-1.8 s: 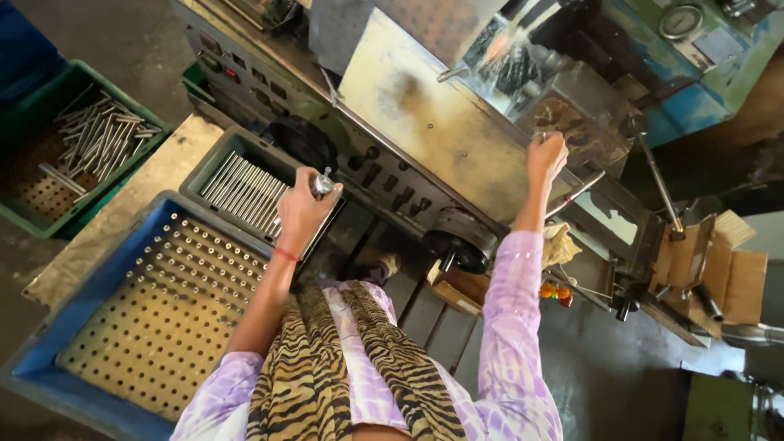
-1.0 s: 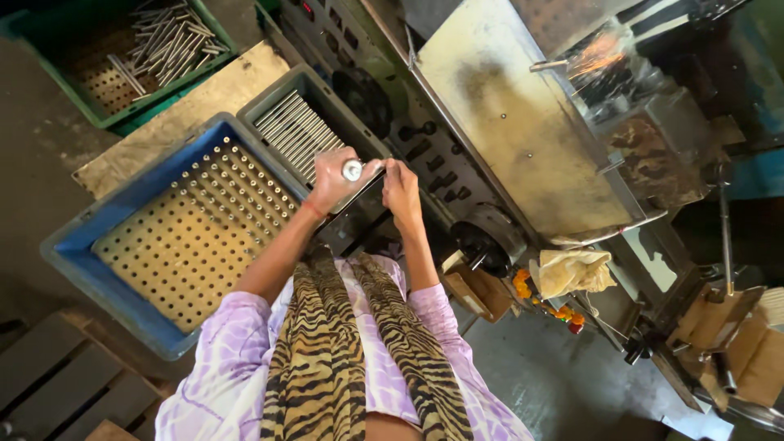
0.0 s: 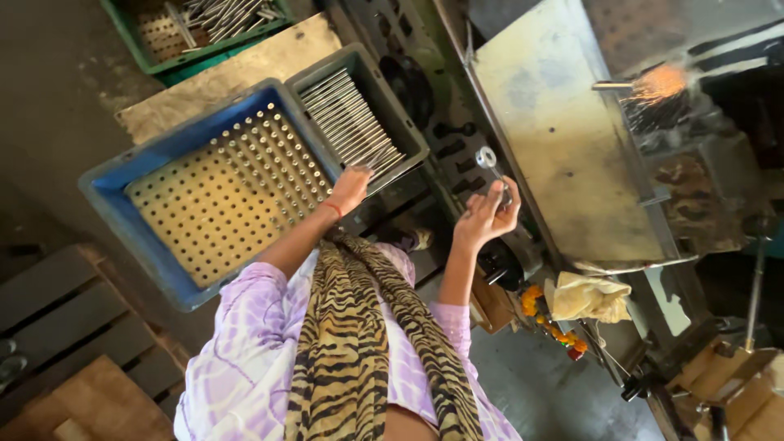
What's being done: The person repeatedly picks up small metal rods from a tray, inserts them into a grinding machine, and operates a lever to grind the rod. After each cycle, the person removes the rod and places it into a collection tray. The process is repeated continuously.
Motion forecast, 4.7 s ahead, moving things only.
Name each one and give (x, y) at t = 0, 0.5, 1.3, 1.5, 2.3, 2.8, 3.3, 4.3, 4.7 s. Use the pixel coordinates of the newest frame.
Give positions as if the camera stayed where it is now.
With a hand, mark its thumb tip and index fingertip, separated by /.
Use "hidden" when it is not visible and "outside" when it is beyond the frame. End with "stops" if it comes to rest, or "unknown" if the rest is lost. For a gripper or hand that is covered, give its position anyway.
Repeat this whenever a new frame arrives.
steel driving dog clamp: (486, 158) (466, 186) (424, 162) (425, 166) (445, 171) (460, 195) (494, 197) (591, 162) (574, 164)
small steel rod: hidden (291, 192) (396, 185) (402, 190) (411, 191) (439, 202) (473, 205) (550, 176) (536, 177)
thin metal T-handle key: (505, 196) (483, 215) (448, 189) (444, 195) (458, 202) (474, 231) (500, 241) (590, 197) (568, 204)
left hand: (370, 178)/(375, 174) (297, 194)/(295, 201) (418, 175)/(429, 152) (427, 179)/(434, 162) (455, 188)/(453, 180) (472, 215)/(472, 201) (503, 217)/(502, 208) (597, 178)/(591, 176) (584, 183)/(579, 176)
right hand: (500, 184)/(502, 180) (477, 205)/(481, 201) (447, 187)/(444, 179) (440, 193)/(446, 185) (460, 197)/(465, 200) (472, 230)/(473, 224) (495, 250)/(491, 255) (580, 203)/(598, 196) (562, 200)/(574, 201)

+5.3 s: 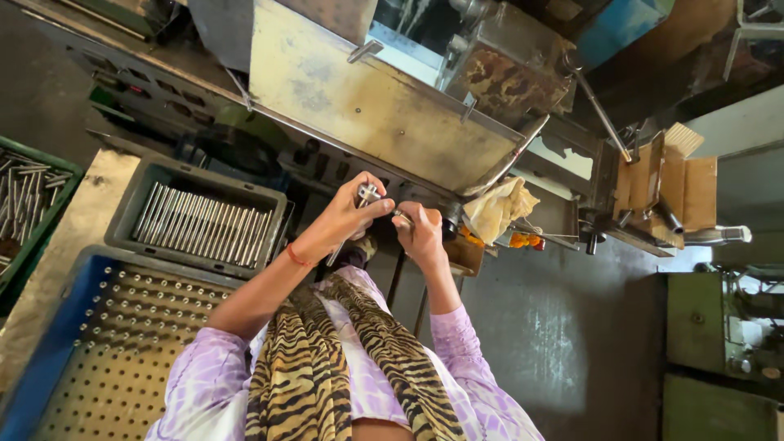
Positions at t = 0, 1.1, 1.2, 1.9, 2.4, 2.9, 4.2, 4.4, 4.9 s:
steel driving dog clamp: (368, 194) (346, 264) (345, 266) (329, 229) (328, 239) (324, 239) (363, 189) (400, 161) (486, 92)
small steel rod: (348, 230) (327, 302) (326, 304) (319, 257) (319, 264) (302, 273) (348, 228) (377, 201) (471, 110)
thin metal T-handle key: (399, 216) (388, 278) (387, 280) (367, 242) (367, 249) (358, 264) (460, 216) (477, 211) (514, 199)
left hand: (390, 204)/(382, 197) (368, 278)/(363, 259) (365, 279)/(360, 260) (352, 234)/(344, 230) (352, 239)/(343, 238) (343, 245)/(339, 244) (378, 189)/(375, 192) (414, 169)/(412, 169) (500, 109)/(496, 103)
right hand: (391, 215)/(401, 207) (384, 288)/(389, 268) (382, 289)/(388, 270) (366, 239)/(367, 230) (363, 247)/(362, 239) (344, 275)/(348, 281) (459, 212)/(458, 209) (501, 204)/(519, 200) (498, 200)/(503, 205)

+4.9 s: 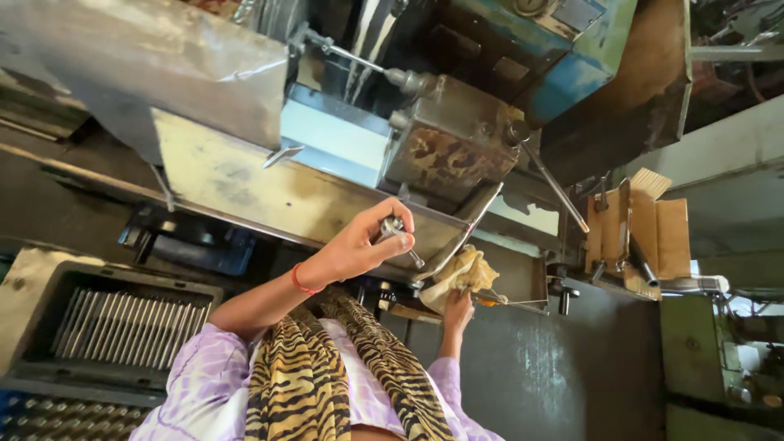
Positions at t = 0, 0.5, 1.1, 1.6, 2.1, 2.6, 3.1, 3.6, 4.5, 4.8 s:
steel driving dog clamp: (392, 227) (407, 180) (367, 143) (385, 127) (363, 66) (352, 57) (345, 36) (342, 33) hidden hidden
steel driving dog clamp: (323, 44) (323, 44) (323, 44) (323, 44) (323, 44) (339, 48) (332, 50) (334, 56) (311, 210) (221, 272)
small steel rod: (385, 236) (384, 215) (351, 182) (367, 165) (373, 95) (365, 89) (372, 54) stops
small steel rod: (355, 59) (355, 59) (355, 59) (355, 59) (355, 59) (360, 77) (359, 60) (359, 74) (310, 225) (224, 284)
thin metal T-handle key: (463, 292) (500, 273) (525, 309) (530, 269) (609, 215) hidden hidden hidden (498, 286) (308, 312)
long steel tailstock lever: (555, 186) (555, 186) (555, 186) (555, 186) (562, 186) (571, 189) stops
left hand: (411, 241)/(407, 233) (422, 186)/(420, 184) (365, 136)/(358, 146) (389, 115)/(375, 129) (380, 48)/(368, 49) (370, 37)/(354, 33) (371, 29)/(347, 21) (365, 26)/(349, 30) (332, 227)/(318, 241) (242, 285)/(234, 298)
right hand: (455, 278)/(462, 281) (488, 265)/(486, 261) (520, 300)/(519, 302) (522, 263)/(518, 260) (604, 195)/(604, 216) (608, 210)/(597, 227) (608, 213)/(599, 230) (595, 265)/(575, 269) (494, 273)/(491, 272) (338, 273)/(319, 273)

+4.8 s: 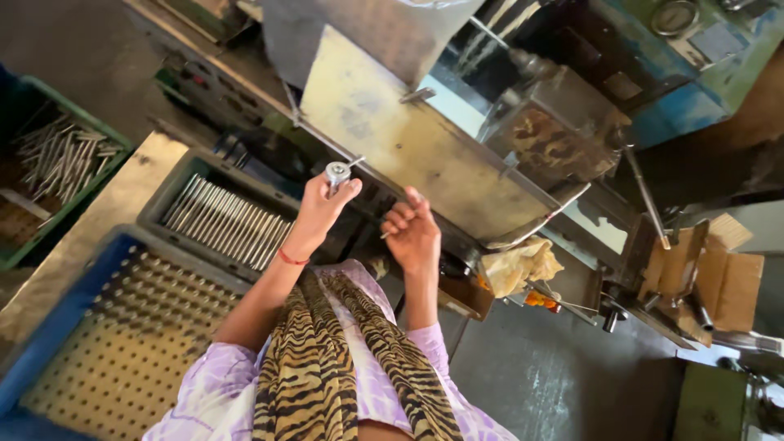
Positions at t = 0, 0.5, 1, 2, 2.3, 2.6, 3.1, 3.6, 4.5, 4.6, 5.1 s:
steel driving dog clamp: (338, 172) (259, 209) (244, 218) (222, 236) (228, 220) (283, 179) (338, 239) (315, 241) (298, 273) (303, 274) (306, 247)
small steel rod: (333, 185) (250, 222) (233, 234) (213, 245) (220, 228) (248, 247) hidden hidden hidden hidden hidden
small steel rod: hidden hidden hidden hidden hidden hidden hidden (176, 314) (296, 273) (300, 273) (306, 248)
thin metal T-handle key: (394, 225) (337, 230) (312, 252) (272, 218) (286, 216) (346, 192) (386, 246) (361, 247) (333, 258) (338, 258) (347, 250)
left hand: (358, 182)/(348, 191) (288, 203)/(269, 198) (272, 212)/(259, 210) (249, 206)/(244, 233) (259, 197)/(265, 213) (282, 222)/(277, 228) (186, 323)/(186, 323) (185, 311)/(176, 314) (311, 276)/(307, 254) (312, 279)/(314, 257) (327, 245)/(325, 235)
right hand: (428, 200)/(413, 195) (332, 219)/(325, 212) (321, 229)/(302, 231) (282, 211)/(270, 212) (270, 213)/(272, 203) (335, 186)/(335, 184) (378, 241)/(381, 235) (351, 244)/(353, 237) (343, 251)/(335, 255) (346, 250)/(336, 262) (346, 250)/(354, 247)

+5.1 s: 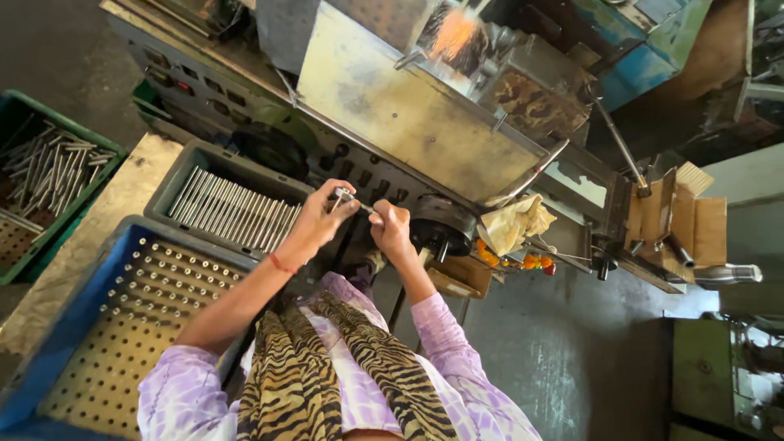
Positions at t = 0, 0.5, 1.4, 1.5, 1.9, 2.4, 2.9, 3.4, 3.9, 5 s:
steel driving dog clamp: (344, 196) (356, 204) (357, 203) (356, 202) (348, 212) (245, 204) (378, 99) (467, 10) (462, 6) outside
small steel rod: (334, 208) (345, 217) (345, 224) (344, 223) (330, 250) (252, 241) (363, 143) (463, 48) (460, 42) (477, 23)
thin metal T-handle key: (370, 211) (384, 221) (392, 223) (390, 221) (378, 227) (414, 236) (551, 154) hidden hidden hidden
long steel tailstock lever: (621, 145) (621, 145) (621, 145) (621, 145) (621, 145) (621, 145) (621, 145) (617, 127) (613, 135) (615, 133)
left hand: (354, 204)/(351, 195) (371, 213)/(365, 200) (372, 213)/(367, 203) (371, 210)/(364, 203) (356, 218)/(355, 213) (245, 194)/(245, 215) (392, 99)/(385, 98) outside/(471, 2) outside outside
right hand: (369, 211)/(376, 208) (385, 223)/(385, 216) (392, 233)/(389, 235) (389, 228)/(385, 234) (376, 234)/(377, 242) (404, 231)/(410, 240) (552, 146)/(551, 156) (642, 135)/(648, 149) (647, 143)/(637, 166) (650, 146)/(639, 163)

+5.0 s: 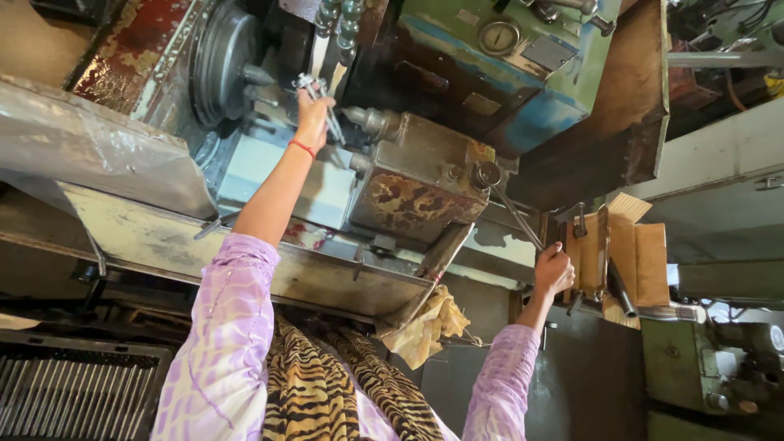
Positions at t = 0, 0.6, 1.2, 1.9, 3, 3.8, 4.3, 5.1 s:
steel driving dog clamp: (304, 83) (286, 93) (266, 92) (265, 96) (115, 336) outside outside outside
steel driving dog clamp: (317, 86) (298, 93) (278, 85) (277, 85) hidden hidden hidden hidden
small steel rod: (321, 113) (312, 114) (296, 103) (296, 109) (100, 358) outside outside outside
small steel rod: (331, 115) (326, 115) (309, 98) (309, 98) (309, 98) hidden hidden hidden
long steel tailstock lever: (521, 220) (519, 218) (518, 224) (526, 239) stops
left hand: (336, 86)/(319, 66) (324, 96)/(302, 83) (307, 84)/(277, 71) (299, 79)/(275, 73) (103, 336)/(111, 352) outside outside (60, 440)/outside
right hand: (560, 238)/(552, 252) (560, 237)/(553, 253) (552, 244)/(548, 256) (529, 290)/(551, 287) (344, 241)/(365, 247) outside outside outside

